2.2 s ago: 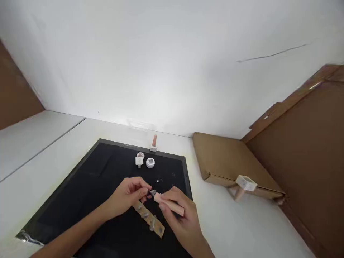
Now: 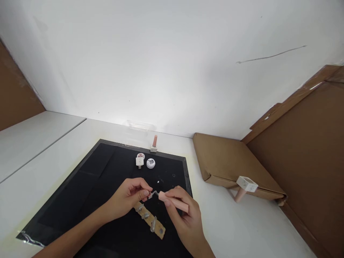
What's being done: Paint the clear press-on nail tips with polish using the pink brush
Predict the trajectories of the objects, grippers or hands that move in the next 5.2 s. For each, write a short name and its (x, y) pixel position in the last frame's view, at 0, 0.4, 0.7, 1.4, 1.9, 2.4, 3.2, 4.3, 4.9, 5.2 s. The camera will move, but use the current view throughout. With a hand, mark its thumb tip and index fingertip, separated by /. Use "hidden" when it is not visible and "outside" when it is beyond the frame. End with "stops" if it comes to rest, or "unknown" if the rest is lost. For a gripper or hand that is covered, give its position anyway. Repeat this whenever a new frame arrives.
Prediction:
right hand: (166, 195)/(164, 198) (165, 196)/(164, 200) (163, 201)/(162, 205) (166, 196)/(163, 200) (167, 192)/(165, 196) (167, 191)/(166, 195) (165, 195)/(164, 200) (167, 197)/(162, 196) (167, 195)/(162, 193) (166, 197)/(161, 198)

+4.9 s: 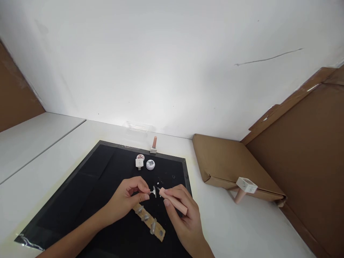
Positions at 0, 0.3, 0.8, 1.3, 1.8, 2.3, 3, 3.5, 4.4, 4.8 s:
pink-handled polish brush: (173, 201) (171, 204) (172, 202) (173, 206) (172, 206) (171, 202) (173, 204) (172, 208) (177, 208) (177, 206)
right hand: (167, 197)/(162, 194) (166, 199)/(161, 200) (167, 198)/(162, 197) (167, 201)/(163, 202) (167, 201)/(162, 203) (167, 201)/(162, 199) (168, 200)/(163, 200) (167, 202)/(163, 207) (171, 202)/(168, 207) (171, 201)/(168, 200)

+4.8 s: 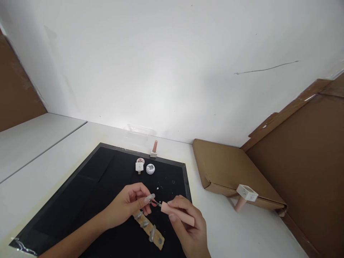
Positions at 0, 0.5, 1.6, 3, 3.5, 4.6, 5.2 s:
right hand: (171, 208)/(168, 207) (168, 207)/(166, 211) (170, 209)/(167, 211) (171, 208)/(169, 212) (169, 207)/(166, 215) (168, 208)/(165, 212) (169, 206)/(165, 207)

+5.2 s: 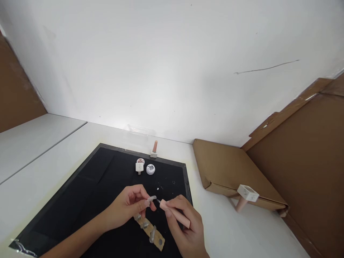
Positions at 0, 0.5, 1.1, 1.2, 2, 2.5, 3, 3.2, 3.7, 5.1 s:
pink-handled polish brush: (174, 213) (177, 216) (178, 217) (176, 218) (179, 209) (169, 223) (173, 215) (170, 223) (177, 210) (171, 215)
clear press-on nail tip on a small stand: (152, 199) (151, 201) (151, 203) (152, 204) (152, 206) (153, 202) stops
right hand: (168, 207)/(165, 208) (171, 208)/(168, 212) (171, 207)/(169, 213) (170, 209)/(168, 215) (173, 202)/(170, 203) (163, 215)/(162, 221) (168, 207)/(165, 212) (164, 216)/(162, 221) (172, 202)/(169, 204) (166, 208)/(163, 213)

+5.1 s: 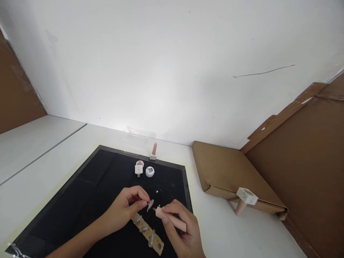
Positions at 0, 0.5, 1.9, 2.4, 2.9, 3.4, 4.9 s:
pink-handled polish brush: (170, 219) (167, 227) (173, 217) (174, 213) stops
right hand: (164, 212)/(162, 217) (161, 219)/(159, 225) (168, 210)/(163, 212) (168, 209)/(165, 209) stops

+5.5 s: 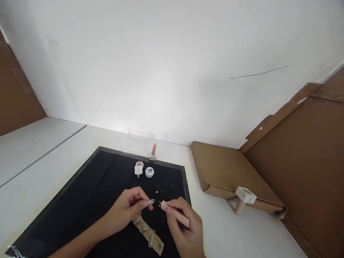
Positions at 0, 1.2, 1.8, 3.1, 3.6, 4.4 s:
pink-handled polish brush: (174, 214) (169, 221) (176, 214) (174, 213) (171, 214) (171, 216)
left hand: (151, 199)/(149, 205) (151, 200)/(149, 206) (151, 199)/(149, 205) (150, 209)/(145, 206) (150, 206)/(148, 205) (150, 203)/(148, 204)
right hand: (170, 205)/(166, 208) (164, 216)/(160, 218) (171, 207)/(168, 209) (171, 207)/(165, 207) (167, 210)/(160, 208) (167, 209)/(162, 212)

